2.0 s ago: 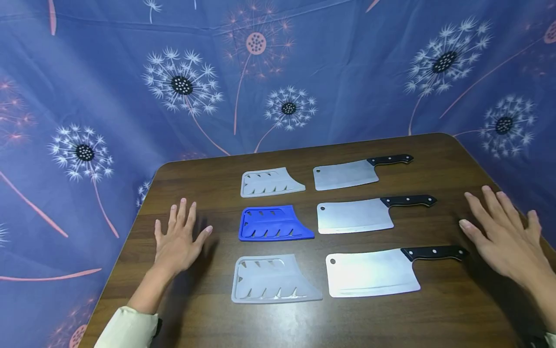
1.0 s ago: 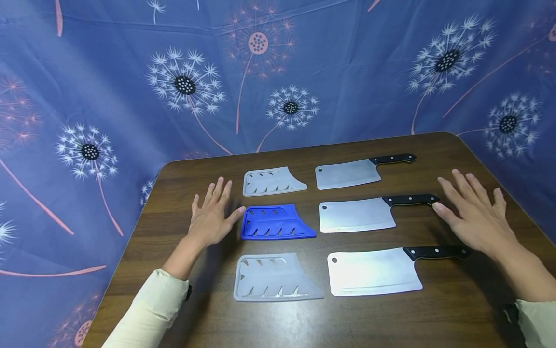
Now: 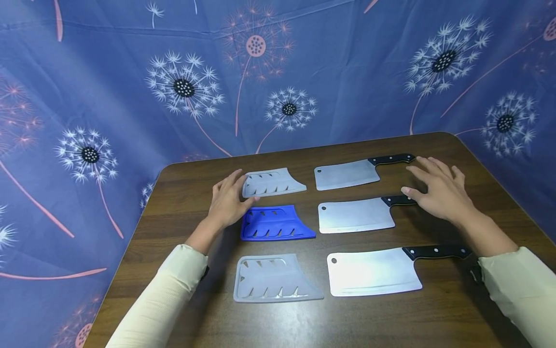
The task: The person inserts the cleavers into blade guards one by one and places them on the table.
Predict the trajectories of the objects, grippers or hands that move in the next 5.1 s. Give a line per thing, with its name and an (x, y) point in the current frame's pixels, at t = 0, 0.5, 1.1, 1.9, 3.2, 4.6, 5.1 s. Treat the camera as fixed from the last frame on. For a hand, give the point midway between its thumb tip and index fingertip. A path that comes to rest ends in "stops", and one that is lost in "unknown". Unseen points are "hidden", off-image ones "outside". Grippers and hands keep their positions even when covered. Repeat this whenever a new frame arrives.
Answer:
left hand: (257, 187) (262, 185) (263, 178) (263, 176) (267, 179) (273, 184) (273, 184)
right hand: (414, 177) (402, 172) (396, 163) (389, 158) (386, 156) (384, 162) (386, 163)

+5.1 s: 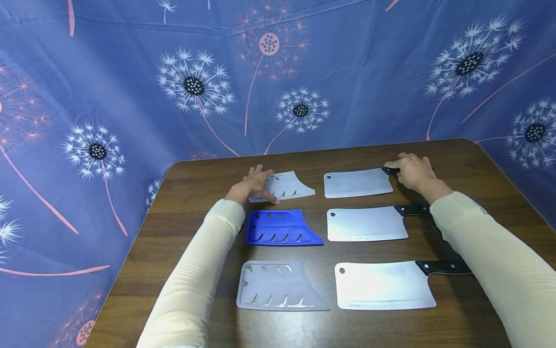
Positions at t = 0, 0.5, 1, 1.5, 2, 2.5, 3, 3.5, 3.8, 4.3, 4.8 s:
translucent white blade guard: (281, 186) (279, 186) (280, 182) (279, 170) (278, 161) (275, 158) (277, 157) (275, 158) (276, 158) (278, 159) (279, 163)
steel cleaver with black handle: (371, 181) (374, 176) (378, 166) (379, 156) (381, 151) (378, 148) (374, 147) (373, 147) (372, 146) (372, 148) (370, 153)
left hand: (281, 187) (280, 186) (280, 182) (276, 170) (274, 162) (271, 160) (272, 160) (271, 160) (271, 160) (272, 160) (274, 164)
right hand: (401, 169) (407, 164) (415, 154) (422, 145) (426, 139) (425, 136) (420, 136) (420, 135) (420, 135) (419, 136) (415, 139)

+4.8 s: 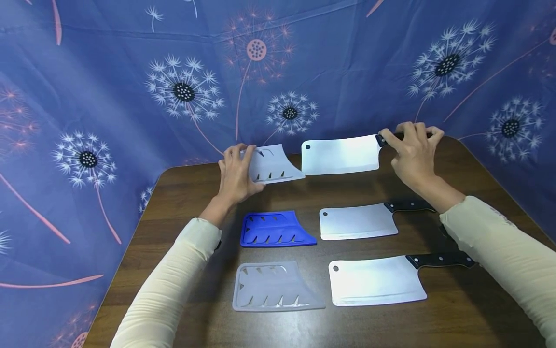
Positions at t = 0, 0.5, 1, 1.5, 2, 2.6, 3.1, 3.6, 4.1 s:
translucent white blade guard: (269, 164) (273, 165) (275, 165) (281, 168) (287, 167) (292, 167) (295, 170) (298, 172) (298, 176)
steel cleaver with black handle: (356, 153) (350, 157) (340, 158) (329, 162) (315, 164) (311, 165) (314, 167) (315, 170) (313, 174)
left hand: (265, 166) (270, 166) (272, 166) (277, 167) (285, 168) (289, 166) (294, 169) (297, 171) (297, 177)
right hand: (398, 138) (391, 141) (379, 143) (368, 146) (354, 148) (348, 149) (348, 151) (348, 155) (344, 163)

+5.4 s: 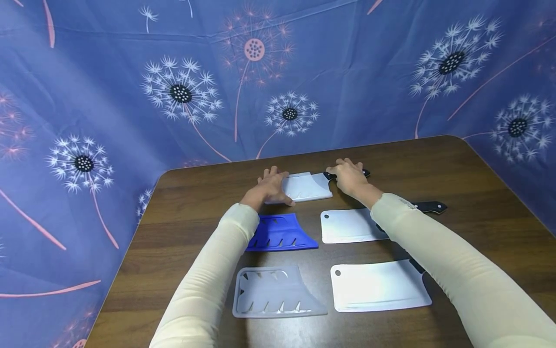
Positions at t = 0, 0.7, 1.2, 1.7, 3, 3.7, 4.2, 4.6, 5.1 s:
left hand: (297, 188) (295, 188) (293, 196) (291, 201) (282, 229) (284, 232) stops
right hand: (339, 173) (346, 172) (360, 172) (375, 177) (413, 199) (412, 208) (410, 211) (412, 211) (417, 207)

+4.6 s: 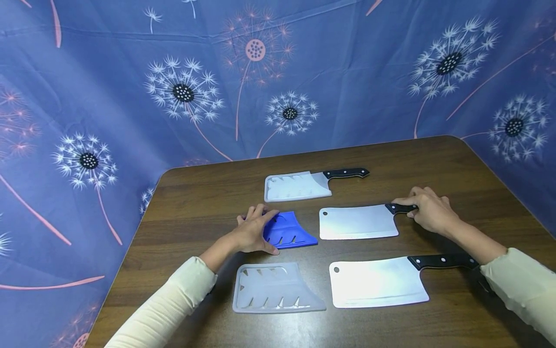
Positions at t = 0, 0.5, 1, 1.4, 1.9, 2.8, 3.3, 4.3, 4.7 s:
blue blade guard: (277, 230) (277, 231) (278, 226) (275, 215) (273, 208) (273, 203) (272, 204) (279, 204) (279, 206)
steel cleaver with black handle: (372, 220) (372, 217) (367, 205) (366, 198) (367, 194) (368, 193) (369, 196) (355, 198) (350, 198)
left hand: (284, 232) (283, 233) (283, 227) (280, 216) (277, 209) (275, 205) (276, 205) (282, 206) (282, 207)
right hand: (410, 209) (415, 205) (418, 196) (421, 190) (421, 185) (423, 185) (423, 186) (406, 187) (401, 186)

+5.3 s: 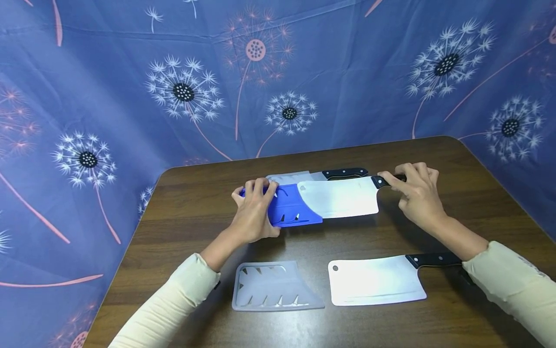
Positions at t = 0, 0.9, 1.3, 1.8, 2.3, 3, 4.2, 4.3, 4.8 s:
blue blade guard: (281, 206) (288, 216) (285, 210) (299, 211) (297, 213) (297, 219) (298, 227) stops
steel cleaver with black handle: (352, 196) (353, 206) (351, 200) (321, 207) (318, 209) (318, 215) (318, 223) stops
left hand: (284, 208) (287, 217) (287, 211) (302, 212) (301, 214) (301, 221) (302, 230) stops
right hand: (402, 182) (399, 181) (399, 180) (366, 191) (359, 196) (353, 204) (351, 214) stops

